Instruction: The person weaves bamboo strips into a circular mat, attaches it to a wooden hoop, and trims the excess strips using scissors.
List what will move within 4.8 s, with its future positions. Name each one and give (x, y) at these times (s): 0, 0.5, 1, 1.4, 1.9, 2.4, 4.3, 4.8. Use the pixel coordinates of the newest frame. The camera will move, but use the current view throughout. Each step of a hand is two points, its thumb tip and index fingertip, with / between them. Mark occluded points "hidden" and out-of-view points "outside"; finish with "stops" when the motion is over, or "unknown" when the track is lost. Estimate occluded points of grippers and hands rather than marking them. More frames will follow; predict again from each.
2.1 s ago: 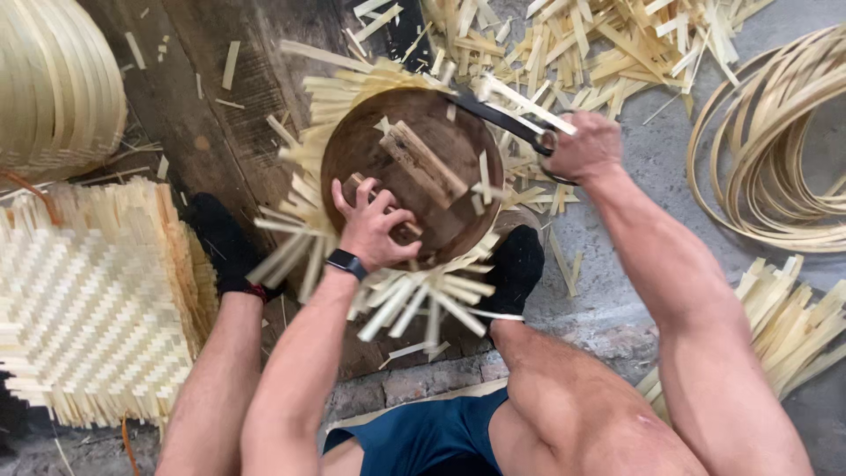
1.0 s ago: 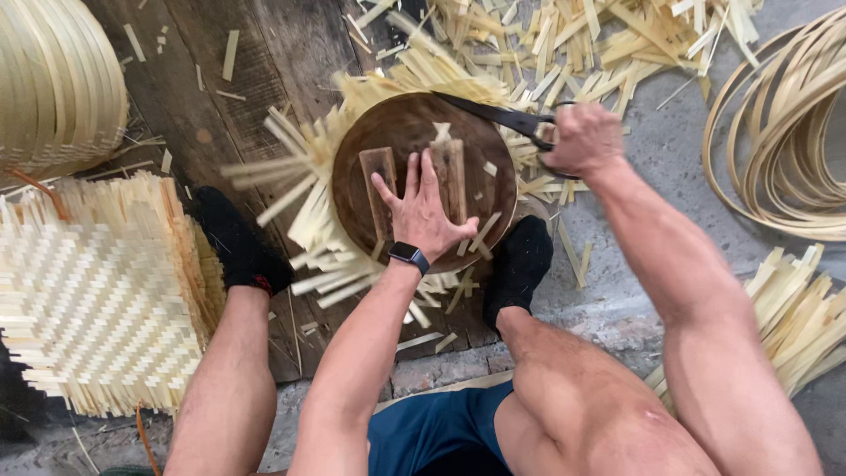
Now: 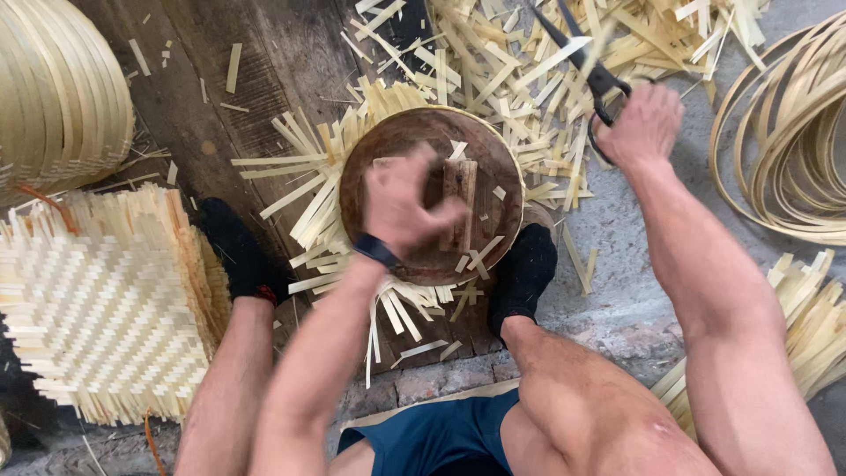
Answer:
black scissors: (595, 77) (618, 92) stops
round wooden mold: (430, 196) (438, 202) (439, 196) (433, 201) (417, 180) (428, 181) stops
round woven bamboo tray: (416, 201) (433, 207) (433, 201) (425, 204) (412, 177) (425, 177) stops
left hand: (455, 203)/(418, 145) (411, 147)/(380, 124) (406, 133)/(371, 89) (482, 245)/(434, 200) (404, 237)/(400, 192) (372, 142)/(324, 99) unknown
right hand: (592, 118)/(631, 103) (497, 159)/(502, 149) (508, 166)/(515, 159) (514, 210)/(518, 208) (581, 164)/(598, 155) (500, 175)/(536, 141) (694, 436)/(716, 363) (683, 419)/(698, 339)

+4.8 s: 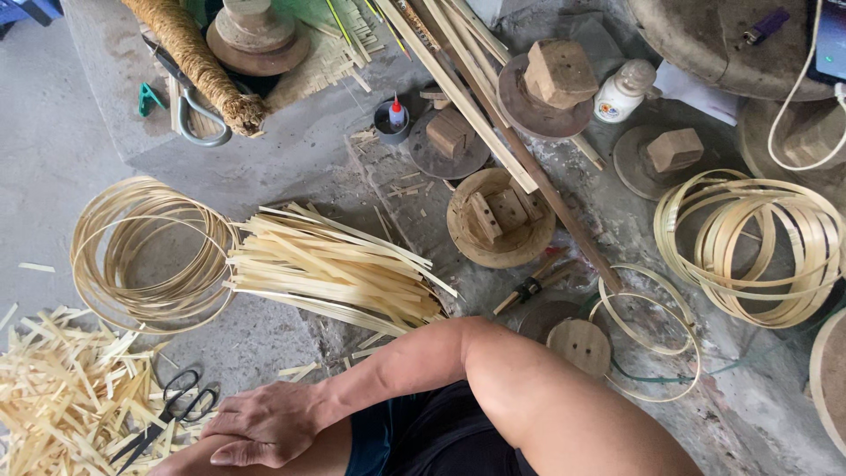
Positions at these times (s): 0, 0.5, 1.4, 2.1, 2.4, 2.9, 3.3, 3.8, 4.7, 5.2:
black scissors: (161, 419) (161, 419) (174, 416) outside outside outside outside outside outside outside
right hand: (222, 461)/(204, 439) (213, 410)/(186, 402) (247, 370)/(226, 359) (244, 458)/(232, 435) (231, 433)/(226, 420) (220, 436)/(219, 421) (223, 453)/(216, 437) (217, 463)/(203, 447) (218, 466)/(203, 443) (205, 446)/(193, 431)

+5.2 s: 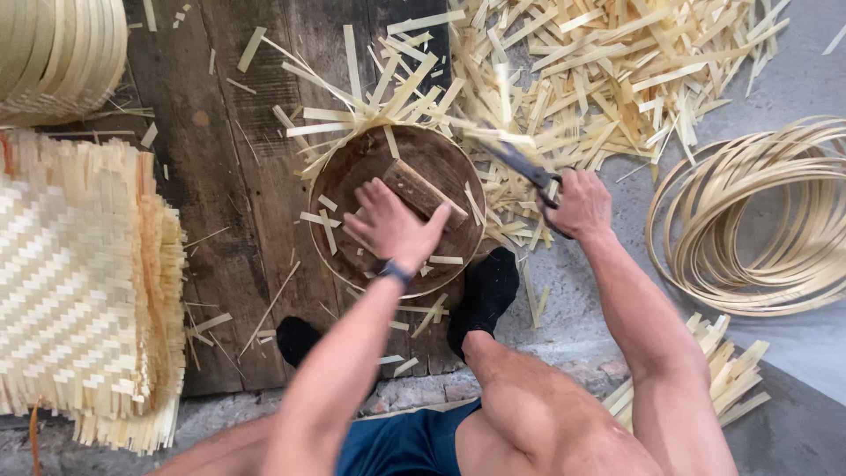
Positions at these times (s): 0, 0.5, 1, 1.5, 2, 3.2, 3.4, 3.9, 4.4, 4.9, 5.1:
black scissors: (529, 171) (505, 176) (495, 169) (488, 166) (477, 161) (540, 245) (579, 168) (571, 159) stops
round wooden mold: (397, 212) (395, 218) (397, 215) (399, 217) (402, 213) (399, 216) (401, 215) (413, 215) (413, 219) (415, 214) (404, 216)
round woven bamboo tray: (397, 209) (394, 218) (396, 215) (399, 217) (402, 213) (399, 216) (401, 215) (412, 215) (411, 218) (415, 214) (404, 216)
left hand: (452, 220)/(385, 180) (458, 230)/(389, 180) (454, 251)/(401, 181) (443, 265)/(417, 187) (421, 277)/(430, 200) (399, 285)/(440, 218) (402, 282)/(440, 216) (461, 164)/(462, 151) (470, 166)/(455, 160) (398, 123)/(386, 126) (335, 178)/(326, 179)
right hand: (539, 190)/(557, 179) (529, 192)/(542, 188) (519, 191)/(536, 184) (511, 182)/(531, 173) (500, 190)/(527, 166) (545, 255)/(559, 253) (571, 179)/(587, 187) (540, 208)/(551, 195) (486, 227)/(491, 229) (477, 263)/(488, 220) (499, 234)/(499, 226)

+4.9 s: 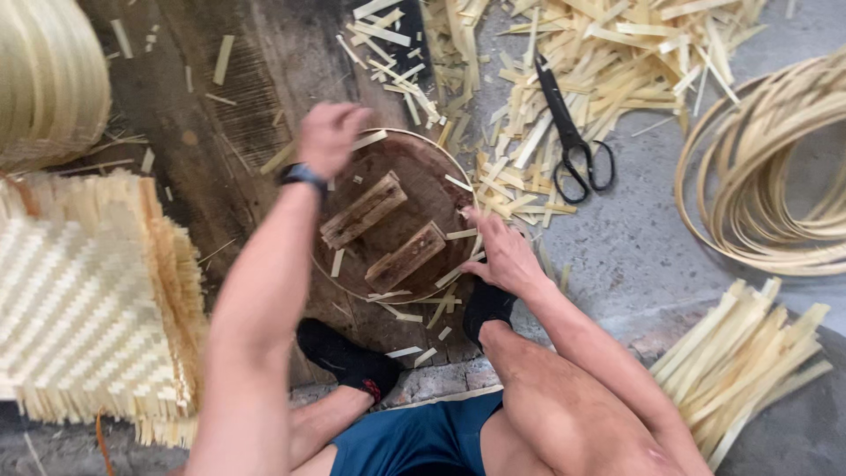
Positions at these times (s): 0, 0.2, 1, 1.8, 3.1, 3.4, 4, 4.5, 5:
round wooden mold: (394, 217) (390, 216) (386, 214) (377, 182) (476, 282) (413, 228) hidden hidden (343, 213)
round woven bamboo tray: (394, 217) (390, 216) (388, 213) (382, 182) (210, 260) (222, 215) (330, 202) (341, 161) outside
left hand: (367, 122)/(359, 124) (315, 184)/(309, 185) (317, 258)/(322, 257) (381, 274)/(375, 273) (196, 248)/(235, 236) (108, 214)/(128, 185) (246, 153)/(241, 141) (421, 252)/(421, 224) (45, 181)/(58, 196)
right hand: (464, 263)/(472, 216) (484, 230)/(483, 222) (470, 235)/(469, 222) (462, 224)/(470, 221) (471, 214)/(435, 194) (454, 239)/(441, 202) (470, 241)/(464, 239) (484, 229)/(483, 226) (483, 218)/(487, 217)

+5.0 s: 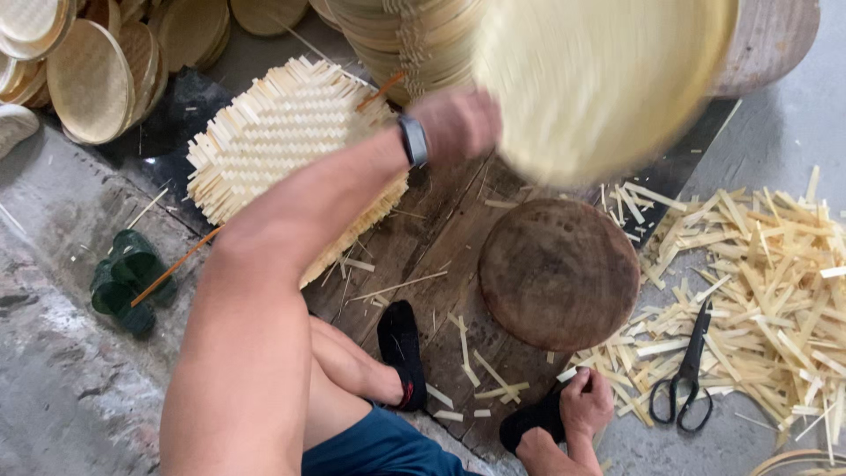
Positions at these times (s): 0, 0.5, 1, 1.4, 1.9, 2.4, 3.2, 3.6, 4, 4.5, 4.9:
round woven bamboo tray: (601, 73) outside outside outside hidden hidden hidden hidden hidden hidden hidden
square woven bamboo mat: (284, 152) (284, 152) (284, 152) (284, 152) (284, 152) (310, 148) (458, 206) (601, 263) (600, 247) (605, 235) (604, 233)
left hand: (485, 108)/(473, 117) outside unknown

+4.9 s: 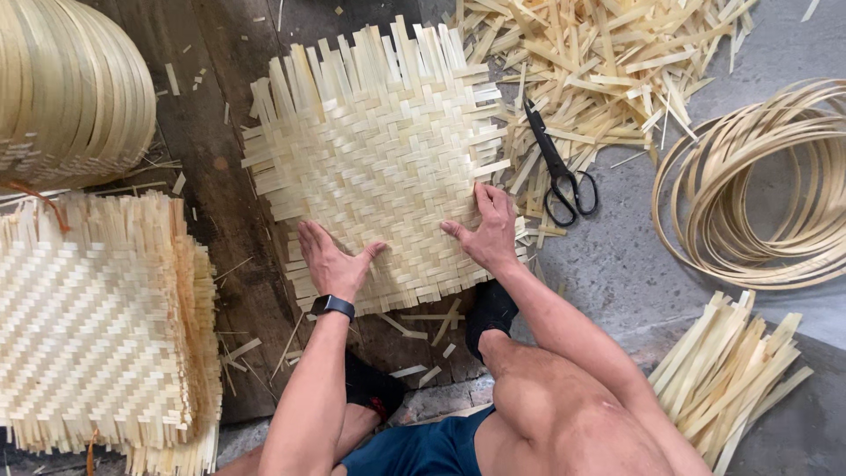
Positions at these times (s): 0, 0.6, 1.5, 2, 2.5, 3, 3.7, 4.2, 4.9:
square woven bamboo mat: (381, 169) (381, 170) (387, 180) (381, 179) (387, 185) stops
thin bamboo hoop: hidden hidden hidden (755, 218) outside (465, 146) (397, 224) (413, 301) (368, 182)
left hand: (385, 245)/(305, 222) (396, 257)/(345, 208) (396, 312)/(400, 246) (391, 314)/(395, 246) (406, 305)/(401, 237) (246, 208)/(297, 200) (226, 225)/(253, 253) (285, 219)/(278, 243) (204, 229)/(243, 237)
right hand: (443, 227)/(479, 185) (438, 225)/(476, 182) (536, 220)/(559, 206) (664, 283)/(693, 272) (768, 239)/(761, 241) (546, 283)/(561, 249) (564, 103)/(549, 170) (502, 185)/(540, 227) (552, 153)/(527, 196)

